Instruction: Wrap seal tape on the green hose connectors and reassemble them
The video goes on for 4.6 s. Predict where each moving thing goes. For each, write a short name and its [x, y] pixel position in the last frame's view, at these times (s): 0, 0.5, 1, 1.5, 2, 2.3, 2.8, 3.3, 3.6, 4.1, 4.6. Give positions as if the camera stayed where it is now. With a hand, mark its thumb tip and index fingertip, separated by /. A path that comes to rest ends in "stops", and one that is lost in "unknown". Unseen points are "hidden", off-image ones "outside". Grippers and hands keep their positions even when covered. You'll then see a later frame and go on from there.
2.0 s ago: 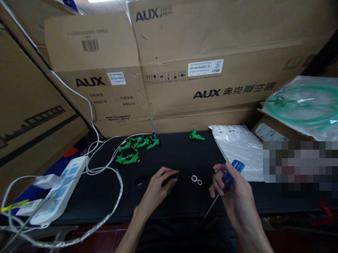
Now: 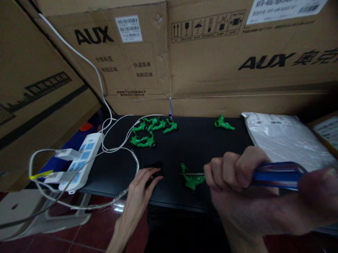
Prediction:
blue-handled screwdriver: [254, 175] [201, 165] [185, 168] [190, 179] [210, 174] [178, 164] [165, 172] [166, 173] [217, 172] [241, 161] [239, 155]
small black valve knob: [157, 174] [155, 175] [155, 174] [155, 175] [150, 175] [154, 169] [154, 170] [155, 168] [158, 165] stops
left hand: [160, 178]/[161, 171] [162, 177]/[163, 169] [161, 177]/[163, 172] [161, 177]/[162, 172] [157, 173]/[157, 166] [152, 172]/[152, 165] [154, 174]/[154, 168] [154, 172]/[155, 165] [154, 173]/[151, 162] [190, 178]/[192, 168] [191, 177]/[192, 171]
right hand: [325, 161]/[243, 186] [231, 148]/[200, 175] [198, 150]/[184, 182] [207, 168]/[187, 194] [219, 150]/[207, 178] [163, 161]/[165, 164] [159, 172]/[157, 176] [161, 172]/[157, 167] [201, 162]/[191, 172] [294, 136]/[238, 162] [297, 130]/[235, 157]

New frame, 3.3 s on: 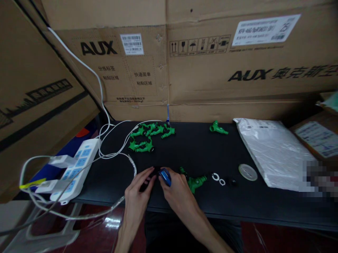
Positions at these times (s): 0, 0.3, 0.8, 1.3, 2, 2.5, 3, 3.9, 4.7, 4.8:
blue-handled screwdriver: [166, 178] [216, 171] [236, 157] [234, 152] [207, 139] [197, 150] [198, 150] [211, 139] [207, 133] [204, 137]
left hand: [154, 177]/[155, 170] [154, 177]/[151, 167] [190, 181]/[191, 171] [190, 181]/[191, 174] [189, 177]/[192, 176] [187, 178]/[191, 177] unknown
right hand: [161, 177]/[157, 172] [201, 162]/[192, 173] [274, 134]/[233, 159] [275, 129]/[231, 155] [201, 127]/[208, 129] [198, 146]/[186, 146] [192, 133]/[198, 151] [210, 115]/[197, 131] [205, 128]/[207, 124] [205, 127]/[201, 128]

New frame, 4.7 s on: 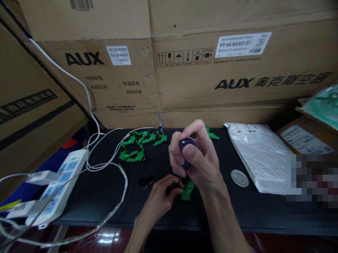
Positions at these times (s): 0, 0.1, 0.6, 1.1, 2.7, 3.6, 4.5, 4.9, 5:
blue-handled screwdriver: [186, 151] [184, 155] [177, 157] [182, 158] [184, 151] [189, 158] [230, 162] [193, 170] [192, 169]
green Y hose connector: [187, 190] [187, 189] [186, 190] [186, 191] hidden [188, 196] [191, 196] [170, 192] [170, 192]
small black valve knob: hidden hidden hidden hidden hidden hidden [174, 185] [148, 182] [148, 184]
left hand: [180, 189]/[182, 189] [180, 189]/[182, 188] [180, 189]/[183, 188] [180, 188]/[182, 187] [174, 184]/[177, 187] [174, 184]/[177, 187] [171, 185]/[181, 179] [147, 186]/[152, 178] [146, 186]/[152, 180]
right hand: [184, 146]/[187, 141] [184, 145]/[181, 146] [178, 148]/[175, 150] [188, 134]/[168, 155] [169, 155]/[162, 140] [152, 171]/[162, 153] [224, 135]/[213, 148] [198, 144]/[193, 166] [197, 144]/[190, 166]

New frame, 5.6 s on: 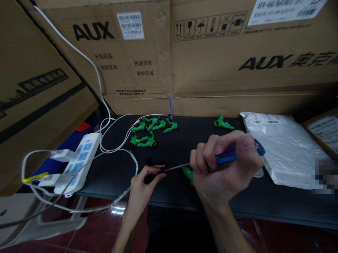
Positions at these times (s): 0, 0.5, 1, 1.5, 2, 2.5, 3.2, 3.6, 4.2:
blue-handled screwdriver: [218, 157] [213, 158] [212, 159] [206, 160] [229, 183] [176, 162] [167, 170] [165, 174] [166, 177]
left hand: [163, 174]/[159, 171] [164, 174]/[163, 169] [165, 175]/[163, 170] [164, 176]/[164, 170] [161, 172]/[163, 165] [155, 169]/[156, 165] [157, 170]/[156, 168] [158, 171]/[159, 169] [154, 175]/[158, 172]
right hand: [248, 130]/[223, 158] [235, 131]/[216, 157] [235, 133]/[215, 159] [215, 132]/[206, 158] [259, 165]/[225, 186] [164, 160]/[165, 165] [161, 172]/[160, 176] [160, 177]/[158, 175] [159, 180]/[157, 177]

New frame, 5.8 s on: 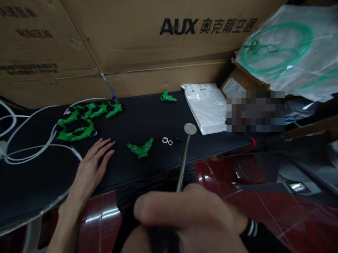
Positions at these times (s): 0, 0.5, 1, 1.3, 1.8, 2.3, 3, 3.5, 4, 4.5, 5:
blue-handled screwdriver: hidden hidden [198, 180] [210, 131] [205, 131] stops
black threaded collar: hidden hidden hidden hidden hidden [122, 151] [129, 150] [131, 149] [123, 154] [128, 153] [129, 154]
left hand: [114, 153]/[115, 143] [112, 153]/[111, 143] [144, 164]/[146, 152] [144, 162]/[147, 153] [144, 160]/[144, 156] [128, 153]/[126, 145] [129, 152]/[129, 144] [133, 154]/[129, 142] [126, 152]/[127, 145] [131, 155]/[132, 145] [130, 157]/[133, 144]

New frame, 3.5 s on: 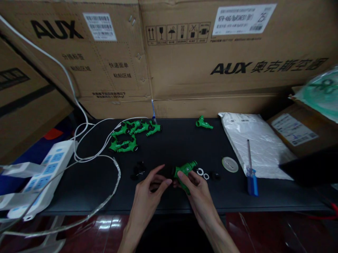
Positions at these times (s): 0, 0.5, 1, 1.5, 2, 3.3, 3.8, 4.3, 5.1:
round pin badge: [230, 164] [230, 164] [230, 164] [230, 164] [227, 162] [198, 148] [196, 154] stops
black threaded collar: [167, 172] [160, 175] [164, 175] [163, 176] [165, 175] [175, 145] [177, 152] [178, 154] [179, 156]
left hand: [170, 179]/[166, 164] [163, 174]/[163, 166] [167, 178]/[168, 167] [164, 179]/[168, 165] [165, 177]/[169, 167] [176, 147]/[181, 140] [180, 158]/[179, 145] [179, 159]/[184, 148] [178, 161]/[185, 150]
right hand: [178, 171]/[176, 171] [171, 175]/[171, 181] [191, 169]/[190, 164] [228, 164]/[233, 158] [225, 164]/[227, 159] [190, 149]/[188, 149] [185, 156]/[187, 159] [186, 156]/[187, 161] [186, 157]/[189, 163]

